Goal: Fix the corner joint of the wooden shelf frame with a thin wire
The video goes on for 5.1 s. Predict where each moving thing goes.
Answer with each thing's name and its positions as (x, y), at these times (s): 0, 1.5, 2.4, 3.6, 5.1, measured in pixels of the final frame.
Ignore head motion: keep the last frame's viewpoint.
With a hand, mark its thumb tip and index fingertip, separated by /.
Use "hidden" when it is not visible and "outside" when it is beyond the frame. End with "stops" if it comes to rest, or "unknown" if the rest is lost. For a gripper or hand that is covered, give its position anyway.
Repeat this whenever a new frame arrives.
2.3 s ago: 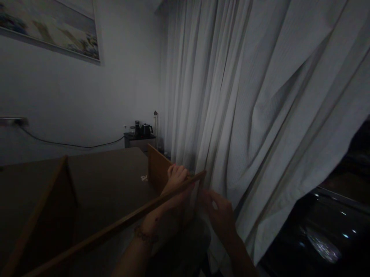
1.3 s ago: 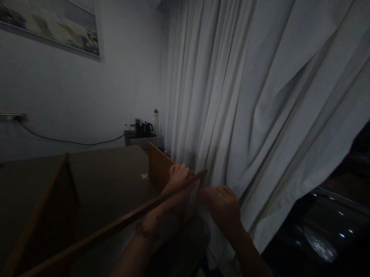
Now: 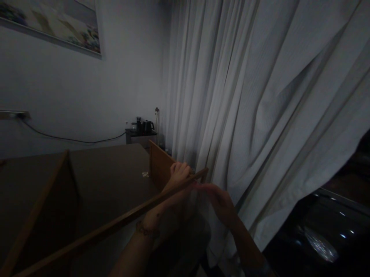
right hand: (207, 190)/(197, 188) (204, 189)/(200, 192) (213, 195)/(206, 196) (203, 193)/(198, 195) (204, 192)/(204, 185)

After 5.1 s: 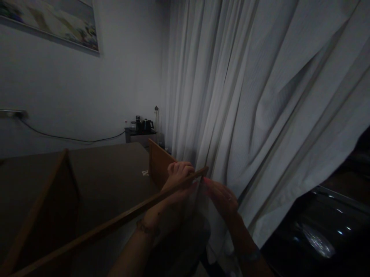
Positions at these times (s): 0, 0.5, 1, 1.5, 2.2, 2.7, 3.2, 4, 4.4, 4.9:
thin metal wire tool: (202, 179) (199, 182) (197, 182) (196, 183) (199, 181) (201, 181) (205, 192) hidden hidden hidden
left hand: (196, 181)/(193, 174) (198, 182)/(194, 174) (198, 183)/(194, 174) (198, 183)/(193, 174) (195, 179)/(194, 175) (194, 178)/(194, 175) (193, 175)/(194, 176) stops
right hand: (204, 190)/(204, 183) (203, 184)/(199, 198) (203, 187)/(198, 188) (199, 191)/(198, 188) (211, 180)/(203, 186) (215, 181)/(206, 189) (222, 193)/(211, 204) (231, 228)/(221, 243) (224, 233)/(216, 247) (222, 235)/(214, 250)

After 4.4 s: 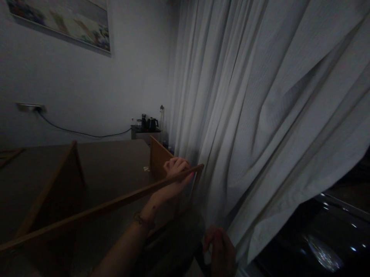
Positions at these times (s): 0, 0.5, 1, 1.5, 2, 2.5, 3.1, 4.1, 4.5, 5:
left hand: (192, 172)/(189, 173) (191, 170)/(189, 174) (192, 172)/(190, 173) (193, 181)/(185, 164) (184, 198)/(171, 174) (184, 205)/(173, 183) (186, 211)/(176, 193) (186, 213)/(180, 199) stops
right hand: (216, 231)/(207, 244) (213, 232)/(205, 246) (210, 230)/(201, 234) (198, 198)/(195, 189) (188, 191)/(189, 174) (189, 186)/(193, 172) (187, 175)/(190, 173) (189, 173)/(188, 171) stops

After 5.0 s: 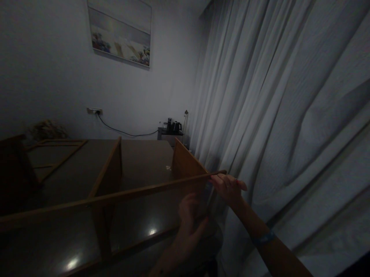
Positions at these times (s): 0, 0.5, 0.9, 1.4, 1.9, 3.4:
left hand: (203, 218)/(198, 204) (202, 208)/(198, 205) (200, 199)/(205, 197) (202, 195)/(209, 193) (202, 197)/(205, 198) (200, 187)/(208, 183)

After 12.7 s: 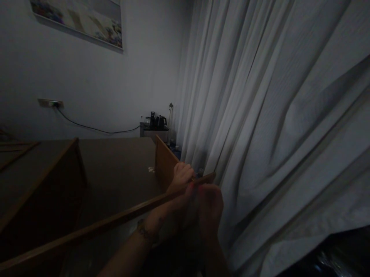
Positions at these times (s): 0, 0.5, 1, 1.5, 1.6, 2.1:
right hand: (199, 188)/(201, 190) (199, 187)/(199, 194) (199, 185)/(202, 189) (198, 182)/(213, 179) (202, 183)/(213, 179) (223, 223)/(207, 200)

